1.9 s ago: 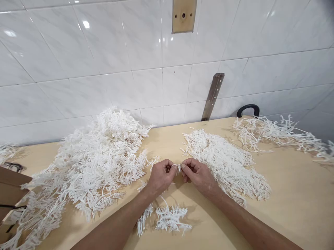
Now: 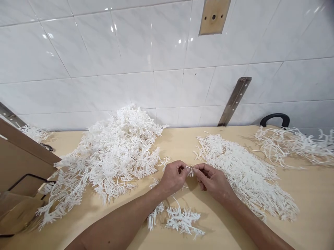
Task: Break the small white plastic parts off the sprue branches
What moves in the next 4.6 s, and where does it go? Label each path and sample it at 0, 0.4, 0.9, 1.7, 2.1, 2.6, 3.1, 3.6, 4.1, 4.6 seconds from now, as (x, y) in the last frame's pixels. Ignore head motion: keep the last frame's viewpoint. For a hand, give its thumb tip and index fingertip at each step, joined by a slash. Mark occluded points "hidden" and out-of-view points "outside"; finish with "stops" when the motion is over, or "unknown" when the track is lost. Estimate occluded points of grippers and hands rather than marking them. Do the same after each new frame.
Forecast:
right hand: (195, 170)/(194, 171) (194, 169)/(194, 171) (196, 170)/(197, 173) (201, 164)/(202, 166) (195, 169)/(191, 170) (193, 170)/(193, 172) (194, 170)/(191, 169) (195, 170)/(194, 172) (195, 170)/(196, 173) (202, 162)/(205, 164)

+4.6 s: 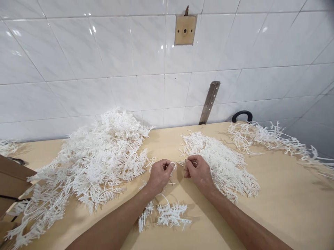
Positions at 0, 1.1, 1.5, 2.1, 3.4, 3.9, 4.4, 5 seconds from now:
right hand: (185, 158)/(188, 160) (179, 168)/(178, 169) (178, 168)/(177, 170) (188, 158)/(189, 161) (179, 168)/(179, 171) (178, 168)/(177, 170) (185, 159)/(185, 165) (177, 167)/(177, 170)

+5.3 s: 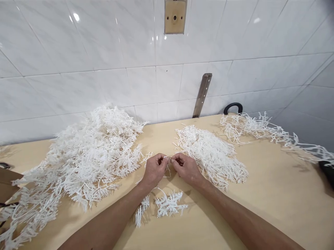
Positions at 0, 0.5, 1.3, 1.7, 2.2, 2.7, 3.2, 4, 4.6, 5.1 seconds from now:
white plastic sprue branch with small parts: (165, 195) (166, 196) (167, 195) (166, 195) (162, 185) (160, 187) (160, 184) (169, 169) stops
left hand: (170, 157)/(169, 164) (168, 159)/(168, 163) (170, 166)/(174, 151) (167, 165)/(176, 155) (162, 155)/(159, 140) (160, 149)/(157, 137) (163, 146)/(160, 138) (168, 163)/(176, 161) (169, 162)/(168, 162) (168, 163)/(172, 161)
right hand: (173, 160)/(172, 162) (173, 162)/(172, 164) (178, 161)/(175, 156) (175, 164)/(172, 157) (177, 158)/(175, 156) (168, 169)/(166, 168) (164, 180)/(165, 182) (176, 161)/(174, 154) stops

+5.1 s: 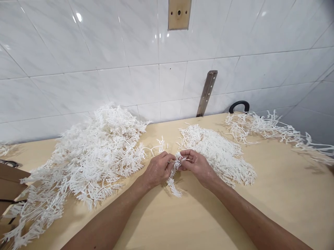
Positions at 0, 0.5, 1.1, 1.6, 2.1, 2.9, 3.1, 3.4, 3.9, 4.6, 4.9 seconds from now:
right hand: (181, 160)/(181, 154) (179, 160)/(179, 155) (179, 159)/(179, 160) (178, 161)/(179, 167) (180, 162)/(182, 166) (180, 160)/(180, 165) (181, 161)/(181, 165) (180, 162)/(179, 163) stops

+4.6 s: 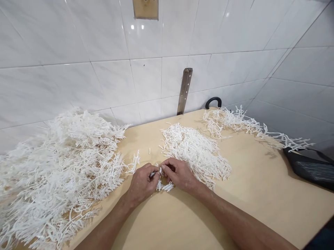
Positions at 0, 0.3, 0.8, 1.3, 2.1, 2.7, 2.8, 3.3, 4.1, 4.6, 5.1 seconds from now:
right hand: (163, 167)/(161, 169) (164, 167)/(162, 169) (164, 168)/(164, 170) (163, 168)/(160, 167) (163, 168)/(163, 171) (173, 160)/(173, 164) (174, 158)/(175, 160) (164, 167)/(162, 169) (163, 169)/(161, 170) (162, 170)/(163, 171) (164, 169)/(164, 170)

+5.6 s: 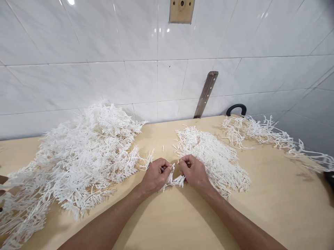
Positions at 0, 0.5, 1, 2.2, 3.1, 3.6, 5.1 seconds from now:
right hand: (181, 161)/(181, 164) (174, 166)/(174, 167) (173, 168)/(174, 169) (175, 168)/(175, 169) (181, 160)/(181, 164) (185, 158)/(184, 156) (175, 165)/(176, 169)

